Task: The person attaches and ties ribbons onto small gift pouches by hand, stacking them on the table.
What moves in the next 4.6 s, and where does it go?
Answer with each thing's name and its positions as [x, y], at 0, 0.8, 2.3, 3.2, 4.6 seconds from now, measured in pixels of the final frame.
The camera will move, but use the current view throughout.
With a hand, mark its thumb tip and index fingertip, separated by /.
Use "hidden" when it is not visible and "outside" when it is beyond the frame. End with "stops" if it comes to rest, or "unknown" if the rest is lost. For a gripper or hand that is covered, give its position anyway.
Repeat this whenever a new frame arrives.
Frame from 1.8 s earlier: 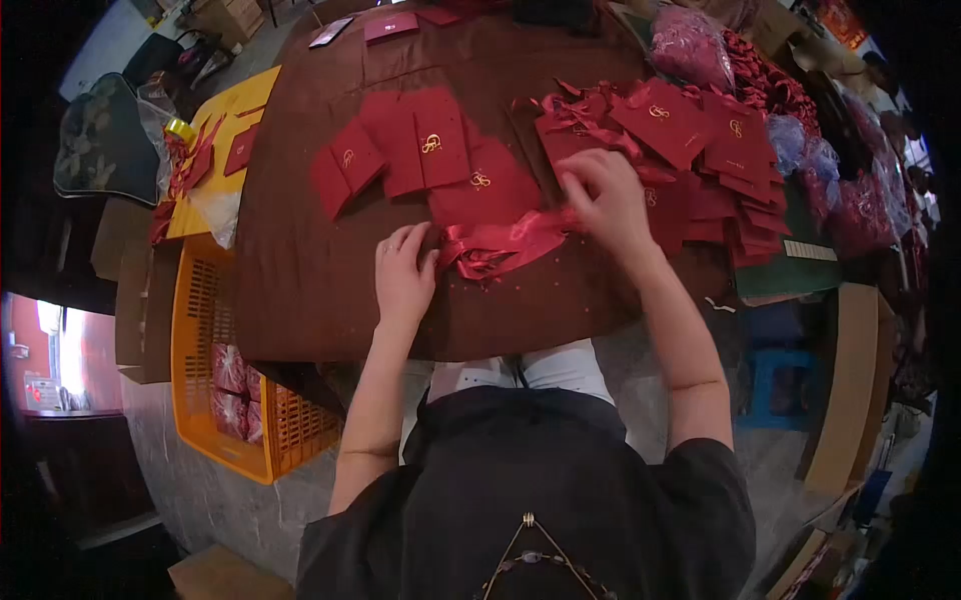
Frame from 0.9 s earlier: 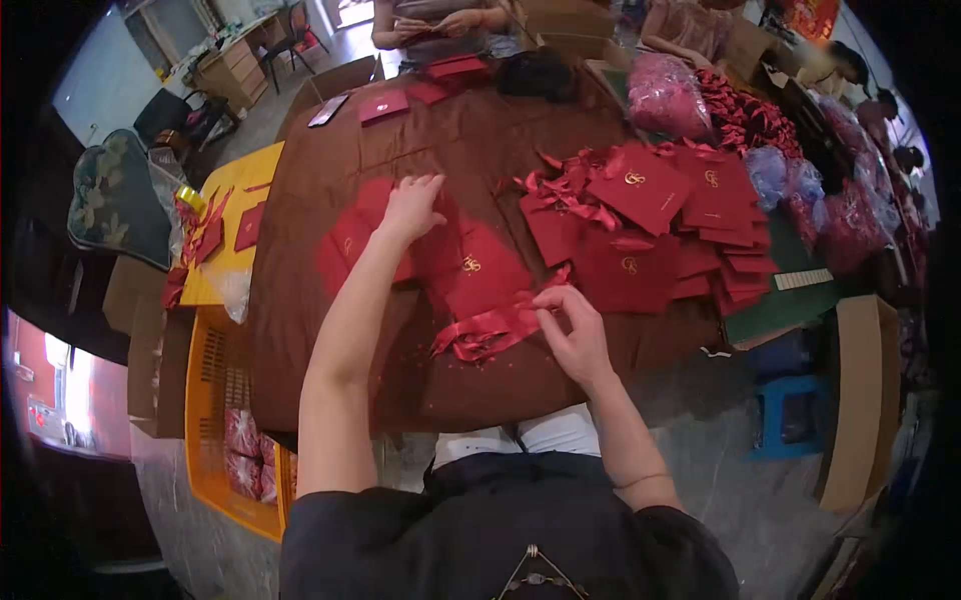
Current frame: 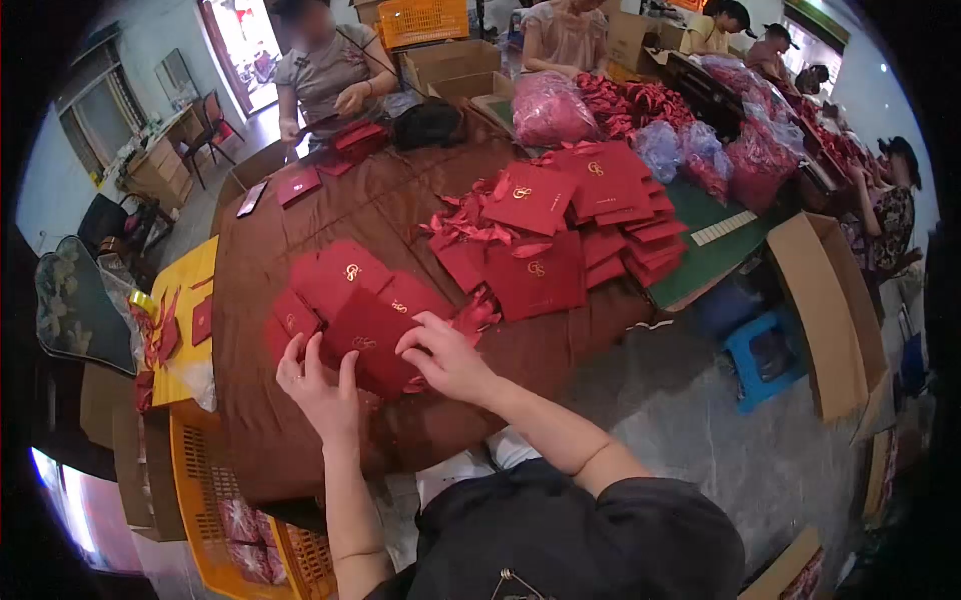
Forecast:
red paper gift bag with gold logo: [372, 339] [409, 372] [420, 379] [430, 376] [422, 364]
red satin ribbon: hidden [414, 349] [416, 367] [432, 342] [416, 381]
left hand: [346, 354]/[317, 337] [378, 374]/[367, 356] [384, 379]/[381, 369] [413, 391]/[393, 385] [403, 398]/[400, 391]
right hand: [407, 353]/[405, 348] [420, 349]/[414, 343] [417, 350]/[422, 324] [431, 325]/[435, 319] [420, 404]/[417, 390]

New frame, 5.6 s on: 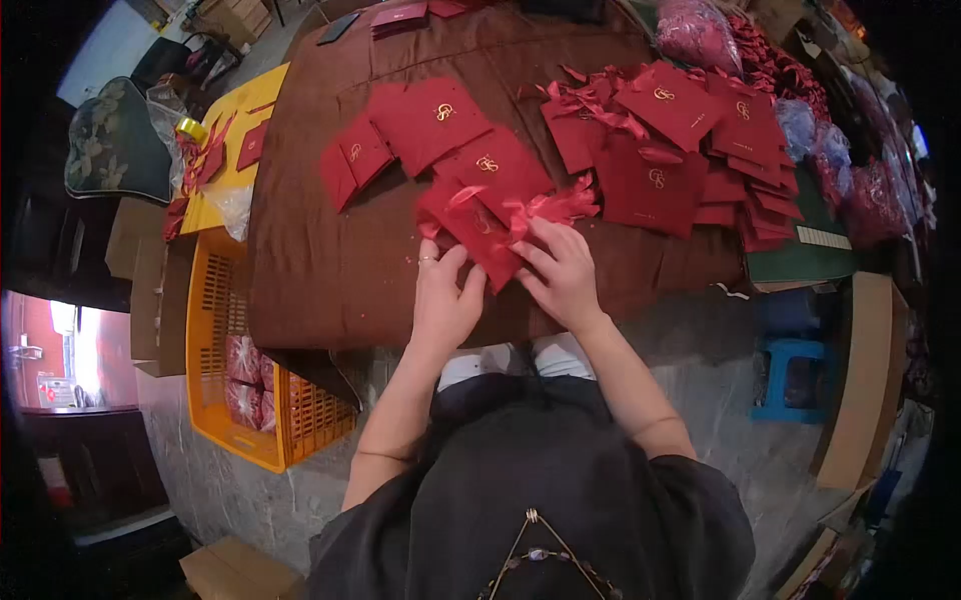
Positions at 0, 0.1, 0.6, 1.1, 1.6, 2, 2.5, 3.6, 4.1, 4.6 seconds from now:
red paper gift bag with gold logo: [478, 229] [477, 235] [522, 210] [514, 240] [482, 292] [483, 289] [476, 283] [496, 291] [517, 288] [532, 263]
red satin ribbon: [508, 214] [507, 213] [493, 260] [451, 187] [422, 261] [420, 267] [420, 260] [433, 255] hidden hidden
red satin ribbon: hidden hidden hidden hidden hidden [553, 225] [472, 254] [495, 267] [499, 249] [475, 265]
left hand: [477, 265]/[472, 248] [481, 269]/[477, 252] [449, 302]/[454, 296] [477, 229]/[450, 200] [443, 283]/[433, 267] [447, 290]/[440, 272] [454, 284]/[443, 257] [460, 275]/[459, 269] [475, 271]/[476, 258] [427, 285]/[428, 284]
right hand: [520, 266]/[518, 235] [534, 260]/[521, 240] [584, 222]/[573, 201] [544, 195]/[530, 172] [567, 229]/[577, 226] [564, 213]/[574, 212] [476, 257]/[471, 245] [505, 285]/[521, 262] [494, 349]/[494, 290] [548, 294]/[540, 253]

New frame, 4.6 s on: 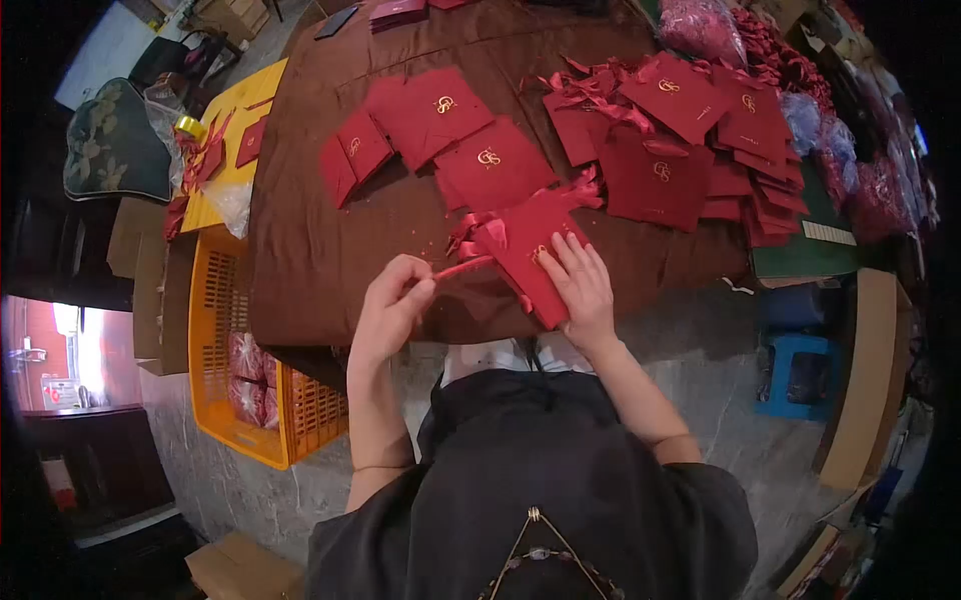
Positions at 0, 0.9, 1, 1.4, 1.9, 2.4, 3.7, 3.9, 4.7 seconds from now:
red paper gift bag with gold logo: [536, 258] [518, 287] [520, 288] [520, 294] [527, 294] [512, 271] [514, 248] [518, 247] [503, 257]
red satin ribbon: [478, 261] [489, 253] [491, 249] [517, 215] [527, 231] [493, 249] [496, 250] stops
left hand: [429, 282]/[430, 281] [486, 302]/[474, 289] [483, 304]/[474, 289] [483, 312]/[473, 294] [480, 309]/[486, 292] [478, 296]/[477, 277] [480, 300]/[476, 281] [485, 301]/[478, 281] [483, 292]/[481, 284]
right hand: [552, 290]/[544, 249] [501, 230]/[526, 227] [497, 228]/[519, 231] [526, 193]/[511, 202] [571, 166]/[552, 183] [520, 255]/[520, 262] [501, 300]/[495, 291] [498, 304]/[494, 296] [523, 298]/[530, 227]

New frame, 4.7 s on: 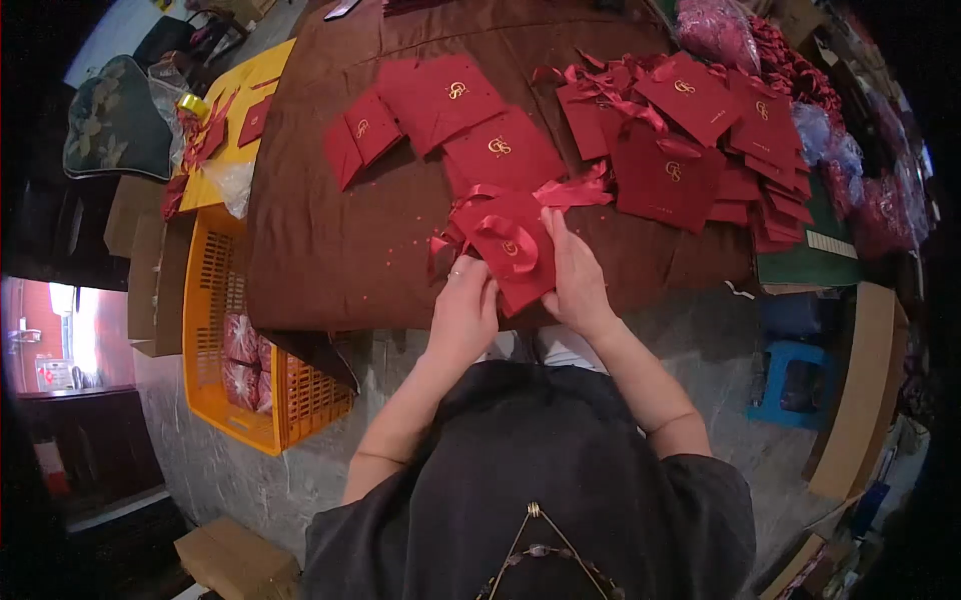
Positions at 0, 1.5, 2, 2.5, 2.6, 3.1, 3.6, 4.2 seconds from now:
red paper gift bag with gold logo: [510, 247] [689, 97] stops
red paper gift bag with gold logo: [505, 153] [505, 153] [495, 164] [440, 204] [442, 205] [405, 193] [443, 206] [489, 237]
red satin ribbon: [510, 244] [712, 69] stops
red satin ribbon: hidden hidden hidden [535, 205] [538, 203] [533, 72] [440, 184] hidden
left hand: [489, 283]/[488, 274] [455, 158]/[441, 146] [519, 224]/[518, 188] [424, 217]/[412, 196] [418, 185]/[402, 169] [375, 158]/[359, 154] [403, 185]/[401, 164] [458, 223]/[451, 195]
right hand: [528, 290]/[539, 219] [722, 83]/[732, 75] [568, 208]/[562, 178] [551, 196]/[558, 192] [545, 169]/[573, 182] [544, 8]/outside [449, 185]/[445, 171] [473, 214]/[473, 202]

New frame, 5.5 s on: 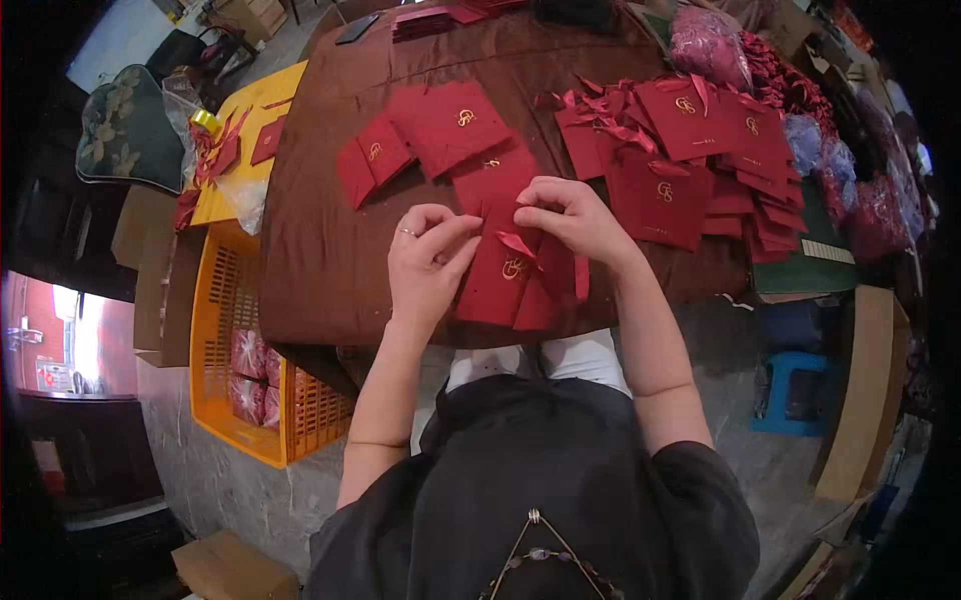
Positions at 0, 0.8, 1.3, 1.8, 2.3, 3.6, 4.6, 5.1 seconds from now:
red paper gift bag with gold logo: [514, 270] [507, 279] [503, 278] [506, 299] [526, 259] [514, 258] [525, 250] [535, 249]
red satin ribbon: [521, 247] [517, 247] [512, 253] [510, 282] [523, 240] [529, 276] [525, 269] [523, 278]
left hand: [467, 240]/[467, 222] [473, 250]/[471, 237] [469, 247]/[471, 237] [457, 266]/[464, 263] [467, 270]/[453, 259] [471, 270]/[457, 260] [481, 286]/[478, 276] [493, 292]/[491, 273]
right hand: [518, 218]/[519, 214] [506, 223]/[512, 221] [510, 226]/[515, 220] [507, 254]/[510, 246] [533, 205]/[537, 201] [551, 328]/[555, 317] [508, 288]/[513, 273] [512, 306]/[514, 291]

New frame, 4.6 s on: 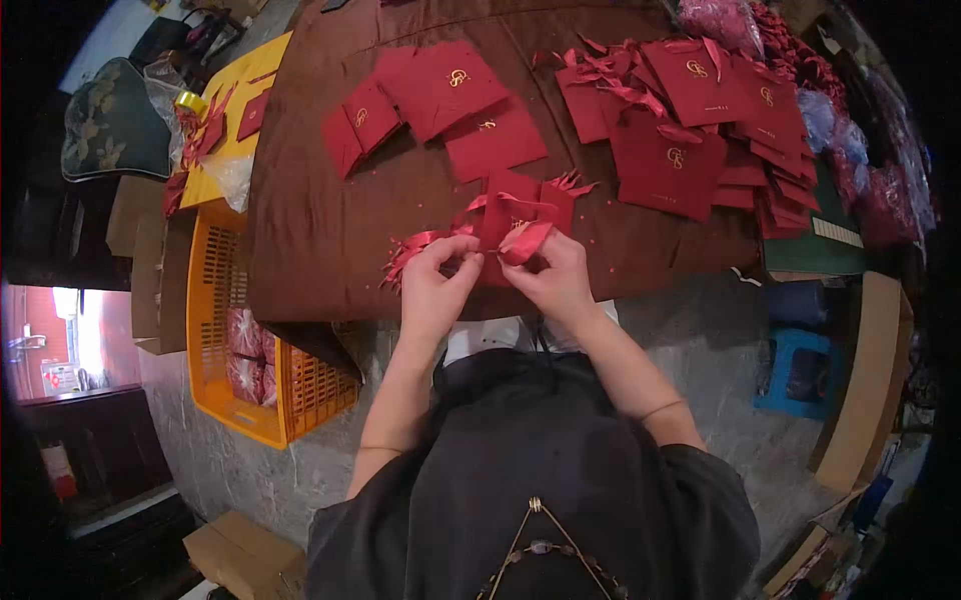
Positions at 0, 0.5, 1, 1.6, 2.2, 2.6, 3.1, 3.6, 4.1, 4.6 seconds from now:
red paper gift bag with gold logo: [524, 217] [534, 218] [527, 221] [532, 225] [556, 193] [546, 156] [521, 255] [495, 284] [484, 241] [492, 233]
red satin ribbon: [524, 238] [522, 249] [530, 241] [539, 225] [531, 232] [456, 122] hidden hidden hidden hidden
red satin ribbon: hidden hidden hidden hidden hidden hidden hidden [538, 200] [493, 210] [471, 236]
left hand: [476, 258]/[473, 247] [489, 264]/[487, 243] [496, 271]/[498, 255] [506, 279]/[505, 272] [512, 218]/[532, 248] [450, 224]/[445, 130] [505, 235]/[477, 210] [465, 280]/[444, 274] [461, 243]/[449, 230] [480, 250]/[456, 220]
right hand: [505, 260]/[510, 243] [510, 279]/[512, 263] [522, 271]/[524, 252] [579, 247]/[568, 209] [601, 216]/[589, 176] [578, 178]/[584, 148] [526, 254]/[518, 226] [572, 182]/[587, 190] [499, 216]/[496, 205] [485, 239]/[482, 222]

